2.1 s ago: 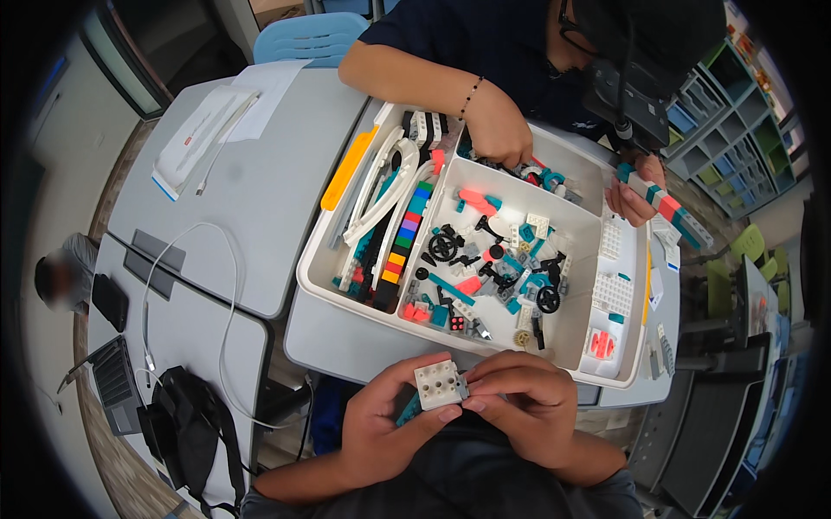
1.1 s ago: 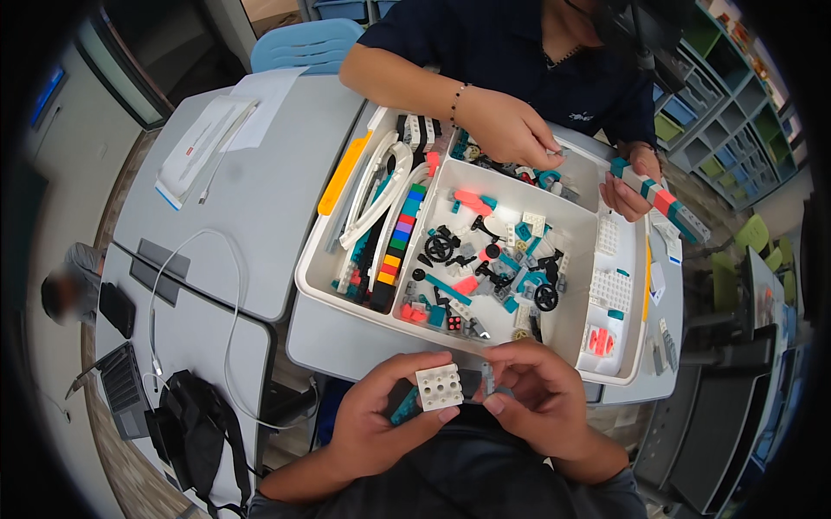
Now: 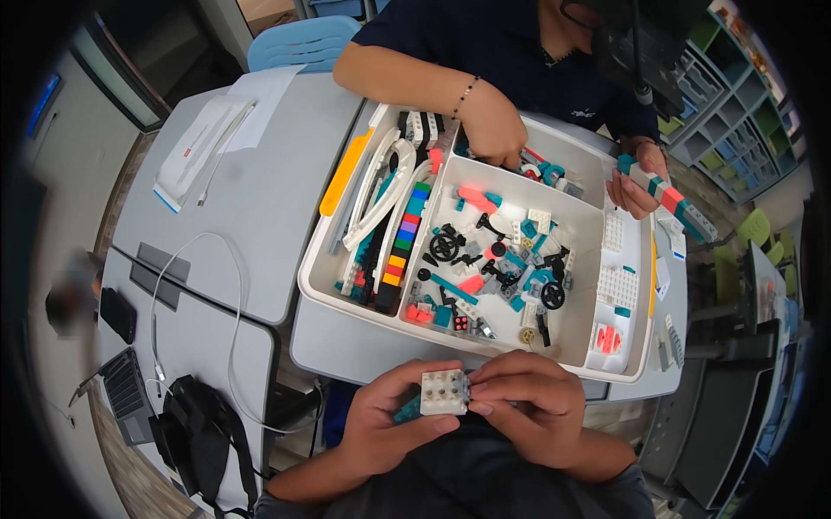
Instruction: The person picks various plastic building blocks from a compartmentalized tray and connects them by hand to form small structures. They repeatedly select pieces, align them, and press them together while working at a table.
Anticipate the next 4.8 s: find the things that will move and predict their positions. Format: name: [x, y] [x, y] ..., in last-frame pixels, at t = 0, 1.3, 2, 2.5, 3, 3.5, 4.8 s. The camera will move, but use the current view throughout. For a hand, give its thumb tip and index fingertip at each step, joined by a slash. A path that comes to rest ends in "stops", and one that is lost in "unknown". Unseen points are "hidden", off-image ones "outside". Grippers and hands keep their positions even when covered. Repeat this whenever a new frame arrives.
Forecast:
white and teal block assembly: [440, 393] [432, 412] [426, 395] [399, 389] [409, 399] [421, 397] [421, 388]
small gray plate piece: [466, 389] [461, 409] hidden hidden hidden hidden hidden
left hand: [452, 423]/[452, 366] [455, 432]/[443, 378] [446, 425]/[441, 366] [420, 416]/[406, 363] [422, 426]/[419, 377] [429, 427]/[433, 377] [423, 419]/[436, 370]
right hand: [475, 410]/[473, 395] [470, 430]/[466, 408] [491, 418]/[483, 385] [577, 354]/[575, 317] [559, 274]/[545, 255] [547, 263]/[549, 255] [492, 264]/[482, 252]

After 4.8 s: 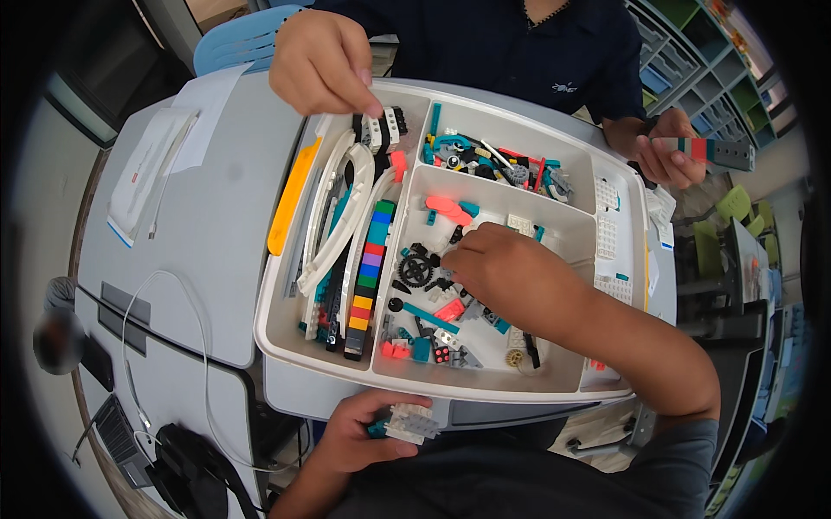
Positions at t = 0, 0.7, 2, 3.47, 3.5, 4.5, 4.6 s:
white and teal block assembly: [406, 423] [400, 404] [441, 440] [401, 387] [406, 380] [401, 301] [374, 361]
small gray brick: hidden [486, 272] [492, 445] [607, 361] [609, 364] [600, 352] [598, 358]
left hand: [412, 455]/[420, 403] [405, 434]/[415, 387] [485, 450]/[480, 418] [413, 391]/[414, 356] [413, 388]/[414, 351] [410, 311]/[413, 274] [426, 363]/[419, 327]
right hand: [471, 281]/[459, 268] [482, 289]/[479, 272] [503, 454]/[511, 452] [598, 378]/[608, 352] [599, 381]/[610, 354] [592, 373]/[604, 343] [584, 378]/[598, 344]

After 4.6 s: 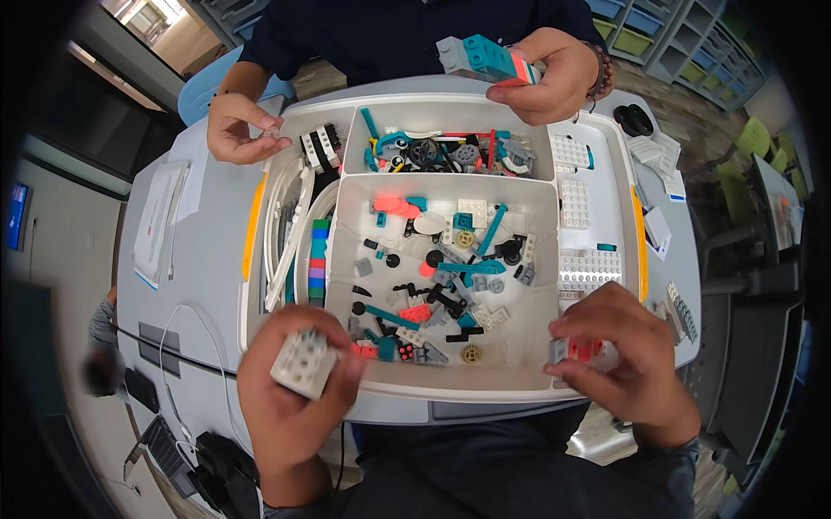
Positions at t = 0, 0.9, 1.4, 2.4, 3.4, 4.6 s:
white and teal block assembly: [304, 363] [311, 413] [317, 410] [382, 427] [397, 428] [420, 438]
small gray brick: [560, 352] [354, 422] [362, 419] [426, 434] [444, 443] [471, 436]
left hand: [360, 363]/[339, 332] [343, 430]/[339, 406] [350, 426]/[347, 404] [421, 434]/[415, 416] [436, 444]/[438, 417] [461, 442]/[434, 422]
right hand: [548, 374]/[553, 336] [462, 277]/[454, 269] [459, 286]/[450, 270] [428, 440]/[432, 450] [455, 455]/[444, 441] [475, 444]/[463, 417]

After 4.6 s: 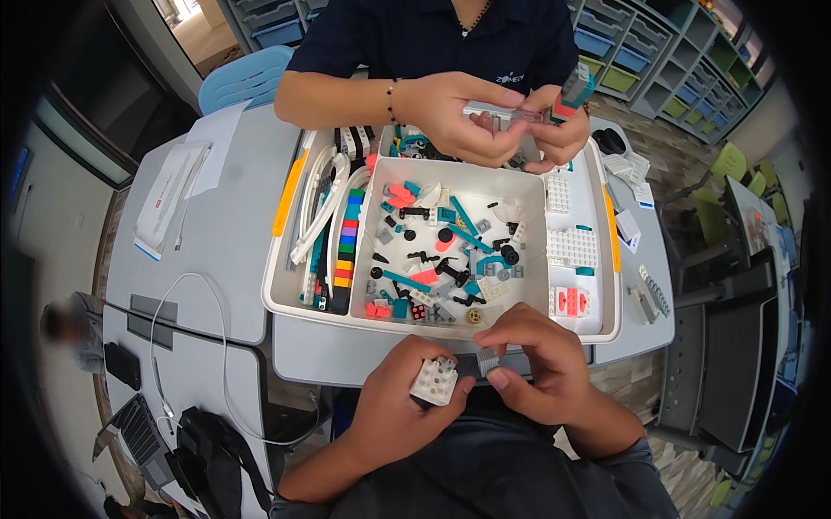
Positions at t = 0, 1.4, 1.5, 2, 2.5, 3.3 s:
white and teal block assembly: [434, 381] [416, 377] [420, 376] [419, 378] [356, 334] [284, 353]
small gray brick: [488, 361] [440, 370] [443, 371] [441, 372] hidden hidden
left hand: [471, 384]/[447, 363] [440, 402]/[434, 357] [445, 403]/[436, 358] [447, 400]/[439, 358] [306, 320]/[374, 326] [243, 349]/[302, 340]
right hand: [491, 372]/[482, 338] [454, 391]/[458, 368] [456, 392]/[460, 372] [453, 392]/[457, 373] [437, 420]/[427, 398] [507, 309]/[497, 289]

